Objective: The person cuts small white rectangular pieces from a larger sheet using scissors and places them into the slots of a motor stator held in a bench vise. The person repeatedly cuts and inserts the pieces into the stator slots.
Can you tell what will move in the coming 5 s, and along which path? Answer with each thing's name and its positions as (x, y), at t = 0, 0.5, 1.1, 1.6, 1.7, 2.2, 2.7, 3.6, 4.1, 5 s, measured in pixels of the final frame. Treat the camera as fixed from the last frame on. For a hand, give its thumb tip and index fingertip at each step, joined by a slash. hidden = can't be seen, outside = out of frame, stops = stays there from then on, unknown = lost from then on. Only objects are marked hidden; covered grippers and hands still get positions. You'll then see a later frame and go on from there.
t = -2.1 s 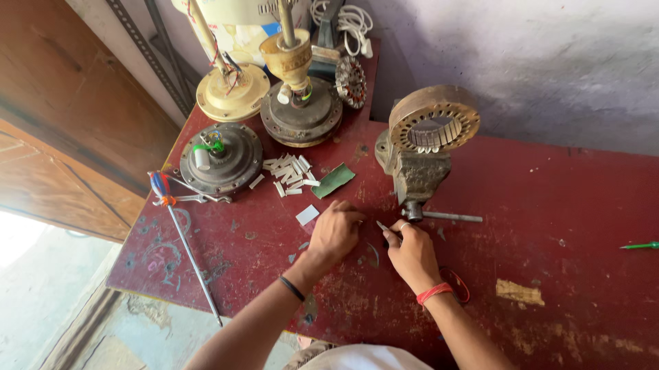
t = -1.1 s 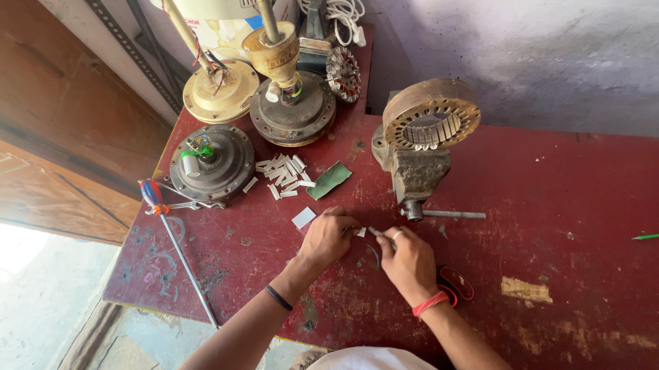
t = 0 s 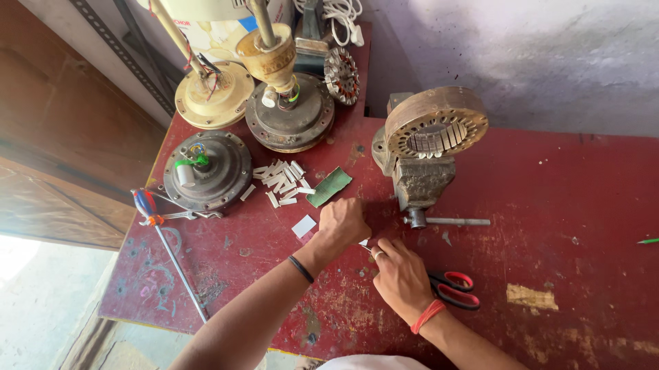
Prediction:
scissors with red and black handles: (417, 273) (440, 270) (426, 262) (426, 261) (426, 262) (418, 254) (422, 263) (442, 283) (483, 308) (480, 293)
folded white paper piece: (364, 243) (348, 232) (358, 244) (361, 237) (364, 238) (368, 238) (364, 238) (356, 239) (356, 249) (370, 241)
left hand: (359, 230)/(353, 224) (359, 237)/(344, 228) (358, 249)/(368, 239) (364, 248)/(346, 190) (361, 245)/(347, 186) (374, 249)/(355, 182) (372, 254)/(354, 188) (364, 245)/(356, 199) (350, 252)/(351, 246) (366, 240)/(373, 227)
right hand: (387, 263)/(379, 249) (401, 253)/(396, 248) (384, 240)/(386, 240) (381, 246)/(386, 246) (381, 247)/(386, 246) (384, 247)/(389, 248) (384, 240)/(390, 243) (400, 255)/(403, 259) (424, 272)/(424, 265) (378, 250)/(374, 245)

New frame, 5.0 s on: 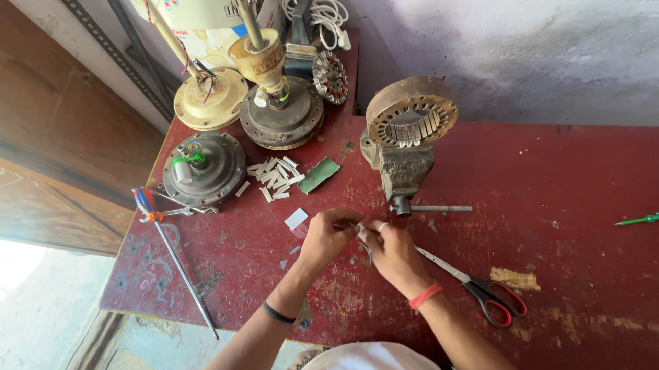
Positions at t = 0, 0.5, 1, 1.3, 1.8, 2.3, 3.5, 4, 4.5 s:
folded white paper piece: (359, 229) (384, 216) (388, 214) (408, 184) (424, 144) (423, 141) (422, 142) (427, 148) (425, 147)
left hand: (354, 228)/(361, 215) (378, 216)/(384, 203) (384, 215)/(387, 211) (377, 211)/(370, 197) (363, 219)/(362, 215) stops
right hand: (366, 238)/(363, 234) (383, 226)/(382, 208) (389, 222)/(390, 210) (410, 191)/(412, 186) (427, 147)/(428, 143) (423, 146)/(426, 142) (421, 145)/(425, 140) (427, 160)/(435, 143) (427, 159)/(430, 151)

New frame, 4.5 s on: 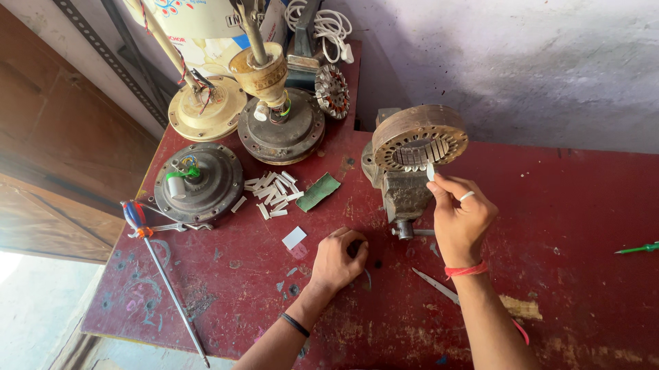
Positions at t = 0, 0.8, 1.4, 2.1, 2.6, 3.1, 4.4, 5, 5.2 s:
white rectangular paper piece: (295, 237) (295, 237) (295, 237) (293, 235) (334, 250) (353, 248) (400, 152) (400, 156) (397, 203)
left hand: (365, 247)/(364, 241) (364, 246)/(363, 241) (365, 246)/(365, 241) (317, 247)/(315, 236) (334, 254)/(330, 243) (341, 247)/(332, 225) (340, 244)/(340, 238) (342, 245)/(341, 237) (365, 243)/(356, 220)
right hand: (433, 184)/(436, 176) (431, 170)/(441, 167) (434, 165)/(452, 118) (437, 181)/(465, 150) (410, 282)/(412, 270) (353, 259)/(370, 237) (398, 172)/(399, 159) (400, 168)/(413, 163) (412, 211)/(419, 205)

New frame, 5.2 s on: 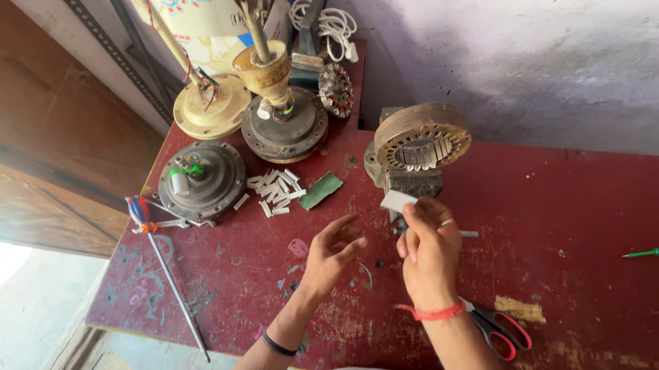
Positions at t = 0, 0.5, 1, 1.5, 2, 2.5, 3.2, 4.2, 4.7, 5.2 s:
scissors with red and black handles: (467, 306) (467, 306) (479, 321) (419, 316) (372, 311) (376, 316) (378, 301) (376, 296) (372, 301) (373, 301)
white rectangular paper piece: (397, 201) (350, 211) (341, 203) (347, 202) (358, 214) (366, 220) (367, 218) (366, 218) (369, 226) (369, 226)
left hand: (364, 242)/(355, 218) (351, 209)/(357, 210) (344, 207)/(348, 209) (350, 208)/(356, 208) (366, 220)/(369, 223) (375, 229)/(376, 229) (376, 228)/(375, 230) (374, 226)/(374, 230) (372, 220)/(372, 231) (372, 221)/(372, 233)
right hand: (412, 209)/(419, 204) (459, 305)/(456, 280) (524, 356)/(513, 304) (450, 348)/(444, 286) (361, 301)/(380, 264) (366, 293)/(382, 264) (370, 291)/(383, 267) (372, 288)/(384, 271) (367, 294)/(376, 272) (367, 292)/(376, 278)

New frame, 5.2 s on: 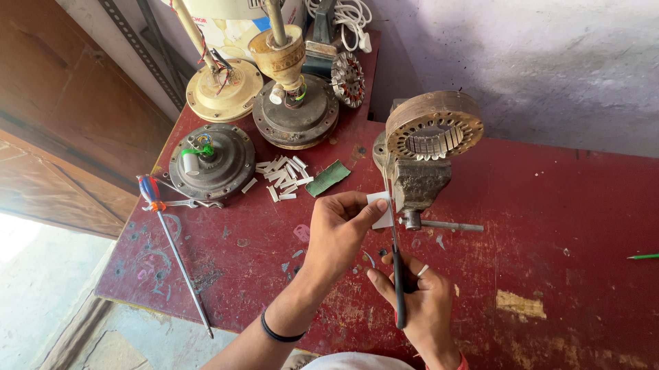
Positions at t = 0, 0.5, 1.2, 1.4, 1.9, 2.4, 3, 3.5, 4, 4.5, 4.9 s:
scissors with red and black handles: (395, 246) (416, 240) (442, 184) (446, 181) (397, 246) (416, 250) (414, 279) (403, 279) (414, 271) (411, 240) (400, 268)
white rectangular paper piece: (380, 209) (379, 202) (397, 224) (393, 218) (375, 195) (365, 208) (354, 229) (350, 231) (354, 230) (366, 205) (368, 194)
left hand: (384, 203)/(383, 215) (372, 197)/(379, 210) (387, 225)/(394, 227) (391, 221)/(391, 222) (378, 202)/(376, 199) (363, 208)/(363, 214) (350, 227)/(350, 218) (351, 220)/(353, 217) (359, 215)/(358, 207) (375, 207)/(374, 197) (370, 182)/(370, 183)
right hand: (373, 274)/(383, 263) (385, 269)/(391, 262) (411, 221)/(422, 197) (414, 219)/(423, 194) (375, 280)/(388, 255) (399, 284)/(422, 256) (430, 318)/(430, 273) (422, 307)/(415, 262) (426, 312)/(430, 275) (395, 284)/(408, 245) (416, 301)/(421, 276)

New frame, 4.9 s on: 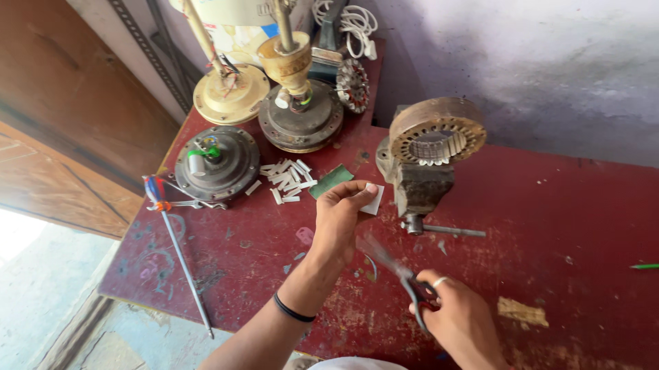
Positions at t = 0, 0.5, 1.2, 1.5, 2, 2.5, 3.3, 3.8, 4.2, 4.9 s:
white rectangular paper piece: (373, 198) (412, 189) (422, 148) (420, 146) (351, 233) (360, 236) (356, 238) stops
left hand: (374, 186)/(374, 187) (410, 183)/(408, 187) (361, 212)/(361, 207) (359, 219)/(358, 214) (354, 232)/(355, 235) (358, 228)/(358, 221) (351, 229)/(360, 225) (353, 231)/(360, 224) (353, 231)/(358, 221) (347, 231)/(357, 220)
right hand: (418, 306)/(424, 281) (412, 213)/(412, 198) (420, 165)/(422, 149) (415, 159)/(420, 146) (351, 250)/(352, 240) (368, 265)/(369, 252) (368, 235)/(367, 229) (365, 238)/(368, 235) (368, 238)/(368, 237) (371, 241)/(378, 249)

